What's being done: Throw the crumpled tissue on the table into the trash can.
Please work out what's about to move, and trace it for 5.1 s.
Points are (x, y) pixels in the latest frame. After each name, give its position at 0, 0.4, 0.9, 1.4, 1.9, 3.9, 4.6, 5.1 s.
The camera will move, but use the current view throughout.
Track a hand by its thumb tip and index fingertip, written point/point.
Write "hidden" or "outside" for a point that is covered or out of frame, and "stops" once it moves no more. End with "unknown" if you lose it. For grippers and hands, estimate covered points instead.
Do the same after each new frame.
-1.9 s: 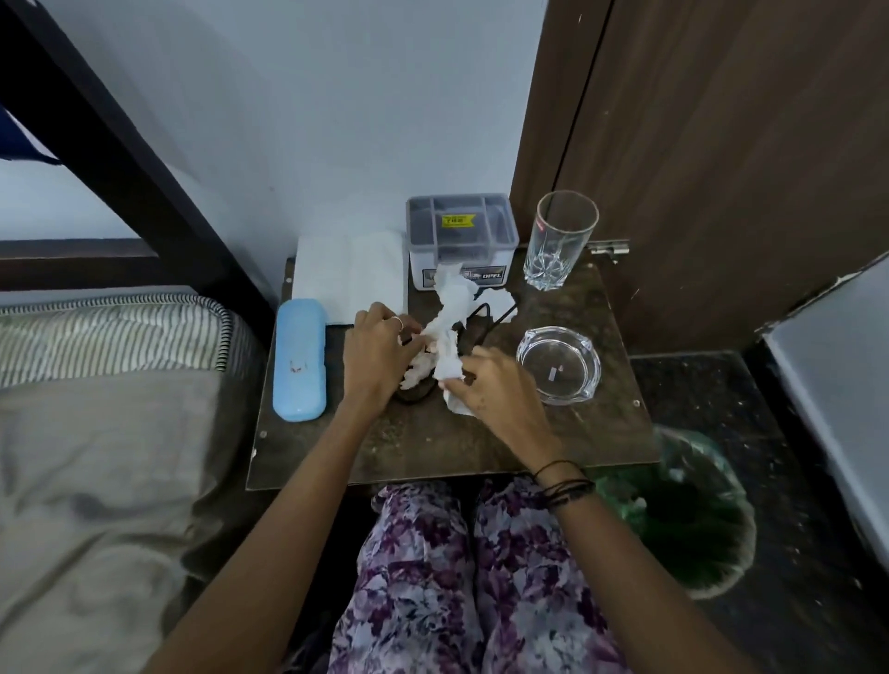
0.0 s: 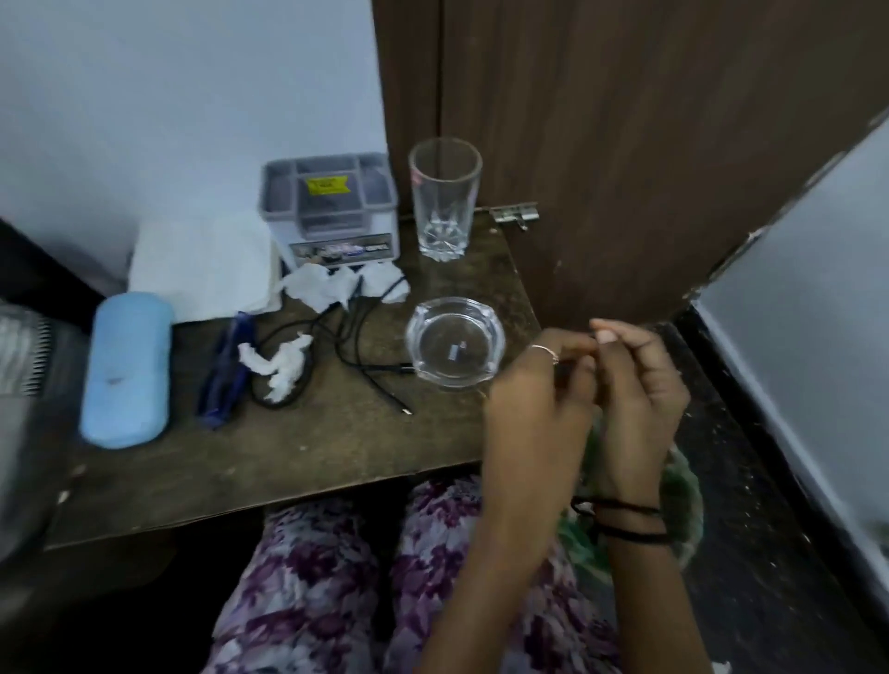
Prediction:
small twisted white tissue: (279, 364) (287, 355) (254, 330) (523, 323) (607, 485) hidden hidden hidden
flat torn white tissue: (320, 286) (278, 283) (251, 257) (586, 316) (634, 487) hidden hidden hidden
white tissue scrap: (382, 282) (382, 282) (382, 282) (382, 282) (382, 282) (680, 446) hidden hidden
left hand: (589, 357)/(605, 344) (292, 367)/(266, 352) (268, 335)/(246, 312) (536, 335)/(527, 310) (618, 500)/(609, 478) (674, 430)/(666, 431) (651, 440)/(668, 431) (399, 360)/(416, 339)
right hand: (598, 333)/(579, 325) (300, 270)/(303, 264) (296, 252)/(303, 278) (597, 334)/(593, 362) (632, 501)/(621, 514) unknown

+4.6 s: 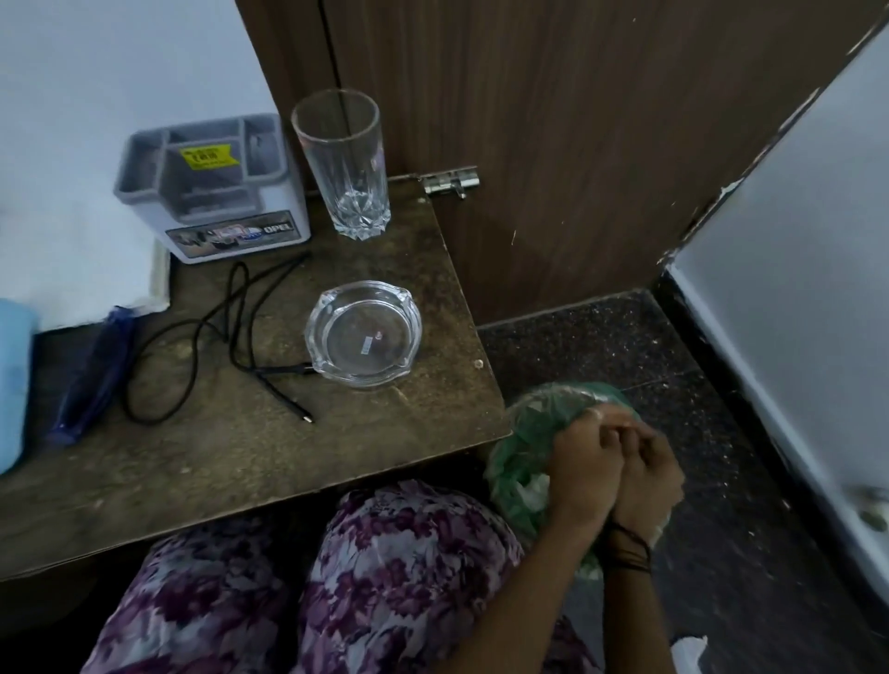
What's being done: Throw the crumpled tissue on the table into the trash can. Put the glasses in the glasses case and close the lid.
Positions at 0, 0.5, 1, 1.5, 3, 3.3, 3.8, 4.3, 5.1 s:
light blue glasses case: (11, 382) (11, 382) outside (52, 310) (204, 435) (214, 428) (239, 409) (236, 416) (234, 409)
dark blue glasses: (93, 375) (93, 375) (53, 385) hidden (3, 394) (3, 394) (3, 394) (80, 387) (90, 371)
left hand: (602, 429)/(623, 416) (246, 368)/(247, 343) (15, 433)/outside outside (167, 490)/(75, 389) (166, 485)/(55, 382) (178, 494)/(86, 378) (179, 494)/(108, 385) (178, 494)/(83, 412)
right hand: (615, 420)/(607, 416) (257, 359)/(254, 338) (54, 350)/(53, 350) outside (193, 468)/(181, 410) (186, 464)/(188, 395) (118, 345)/(167, 341) (72, 356)/(107, 354) (139, 356)/(88, 347)

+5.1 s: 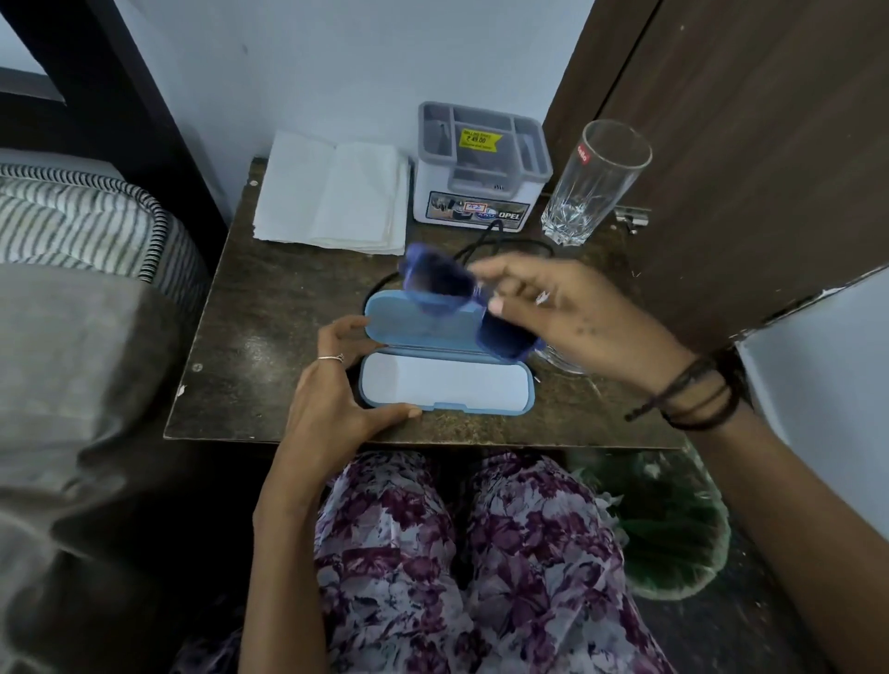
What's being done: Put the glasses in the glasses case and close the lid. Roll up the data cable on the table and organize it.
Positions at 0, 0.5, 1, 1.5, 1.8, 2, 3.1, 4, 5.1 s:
light blue glasses case: (446, 359) (447, 352) (449, 363) (452, 367) (481, 311) (504, 244) (323, 282) (271, 298) (273, 298)
dark blue glasses: (472, 300) (446, 378) (451, 377) hidden hidden hidden hidden hidden hidden
black data cable: (489, 245) (489, 245) (489, 245) (489, 245) (489, 245) (489, 245) (489, 245) (489, 245) (470, 259)
left hand: (419, 415)/(373, 326) (429, 416)/(353, 285) (419, 409)/(382, 314) (425, 396)/(402, 329) (428, 346)/(422, 262) (463, 267)/(439, 191) (279, 288)/(257, 244) (239, 307)/(232, 273) (467, 277)/(491, 290)
right hand: (487, 298)/(453, 279) (462, 355)/(448, 327) (512, 345)/(496, 312) (492, 409)/(499, 330) (541, 342)/(538, 262) (563, 282)/(571, 201) (329, 342)/(379, 286) (268, 363)/(300, 307) (512, 275)/(497, 255)

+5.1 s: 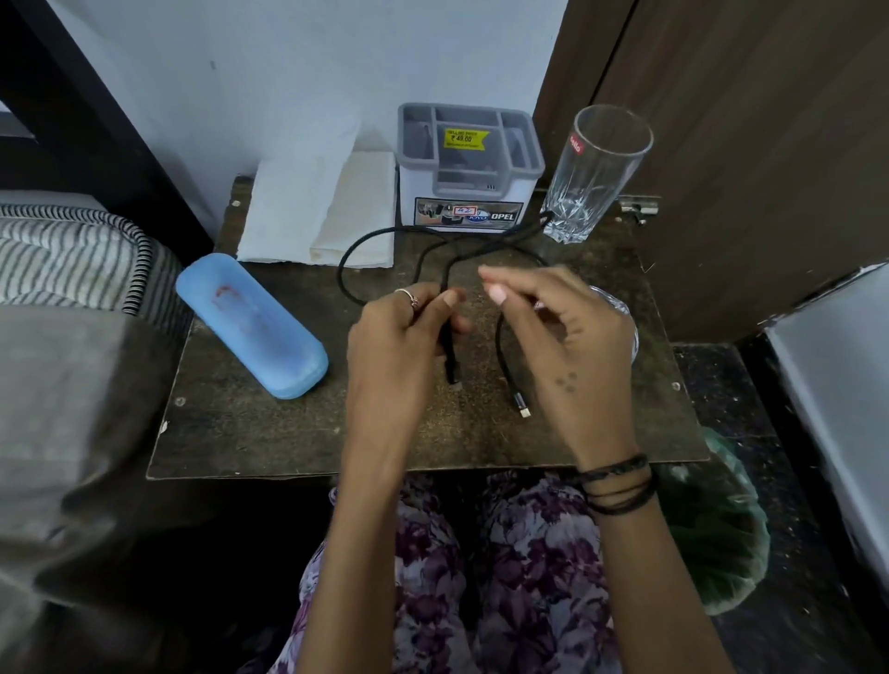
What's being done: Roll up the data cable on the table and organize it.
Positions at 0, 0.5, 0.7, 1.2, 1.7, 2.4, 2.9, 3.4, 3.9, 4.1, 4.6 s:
black data cable: (447, 271) (456, 265) (459, 275) (459, 282) (428, 226) (448, 228) (419, 221) (459, 227) (419, 212) (422, 209) (408, 240)
left hand: (451, 289)/(476, 301) (417, 243)/(440, 222) (420, 260)/(413, 216) (443, 267)/(453, 257) (410, 191)/(450, 214) (438, 190)/(450, 252) (402, 185)/(457, 174) (444, 196)/(455, 261) (405, 185)/(431, 159) (440, 212)/(435, 189) (404, 254)/(428, 246)
right hand: (497, 285)/(480, 263) (439, 289)/(416, 277) (441, 320)/(423, 317) (444, 298)/(456, 288) (453, 201)/(437, 185) (431, 225)/(442, 234) (444, 229)/(419, 233) (435, 236)/(454, 243) (441, 259)/(423, 237) (441, 275)/(427, 277) (473, 220)/(468, 201)

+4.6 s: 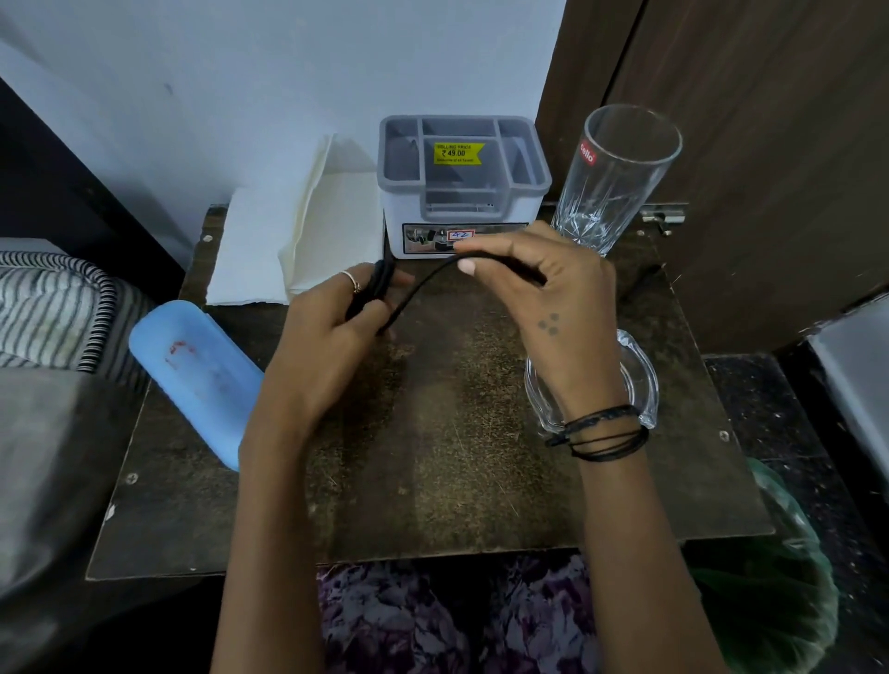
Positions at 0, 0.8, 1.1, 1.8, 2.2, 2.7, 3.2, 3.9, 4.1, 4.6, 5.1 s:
black data cable: (389, 282) (363, 252) (389, 249) (405, 271) (360, 247) (416, 268) (410, 263) (372, 256) (380, 262) (400, 272) (417, 291)
left hand: (388, 295)/(416, 283) (368, 232)/(383, 210) (407, 237)/(426, 226) (372, 238)/(428, 264) (350, 231)/(378, 202) (394, 239)/(399, 260) (402, 233)/(415, 242) (344, 228)/(362, 251) (352, 228)/(365, 254) (393, 240)/(366, 290) (409, 258)/(423, 281)
right hand: (467, 253)/(460, 230) (419, 308)/(398, 296) (429, 273)/(429, 269) (460, 224)/(443, 216) (409, 272)/(401, 248) (475, 234)/(466, 232) (435, 269)/(429, 267) (378, 280)/(370, 253) (418, 241)/(403, 242) (561, 221)/(525, 220) (564, 219)/(571, 195)

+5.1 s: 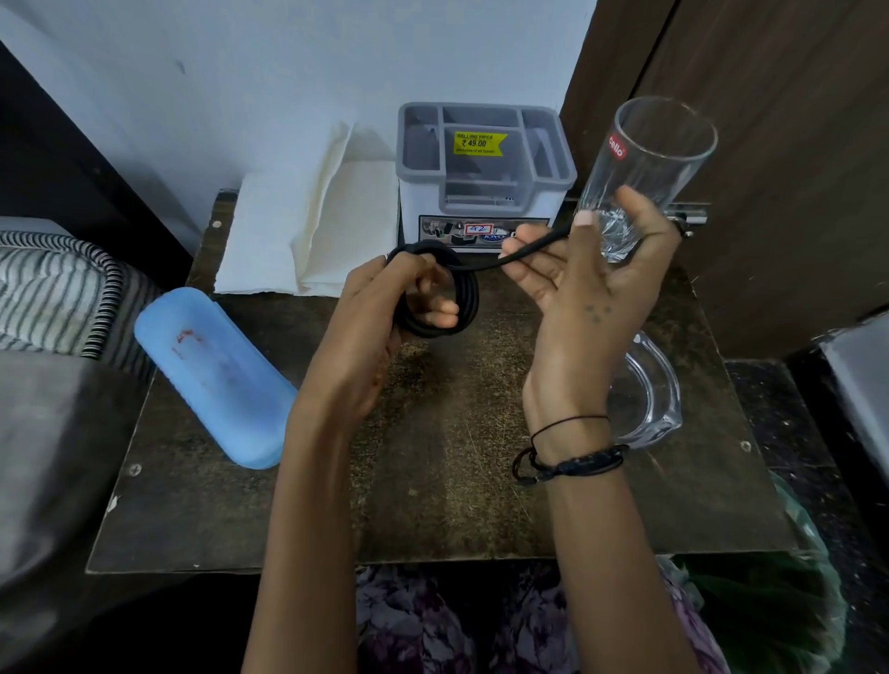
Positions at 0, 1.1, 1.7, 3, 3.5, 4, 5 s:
black data cable: (436, 285) (424, 270) (430, 290) (415, 268) (412, 272) (440, 274) (399, 335)
left hand: (429, 250)/(443, 275) (423, 237)/(435, 241) (433, 255)/(452, 259) (409, 232)/(426, 248) (387, 223)/(406, 252) (430, 227)/(450, 255) (384, 316)/(378, 308)
right hand: (596, 214)/(604, 189) (469, 262)/(449, 247) (459, 277)/(461, 274) (401, 278)/(439, 263) (443, 309)/(483, 279) (451, 253)/(452, 237) (422, 311)/(427, 309)

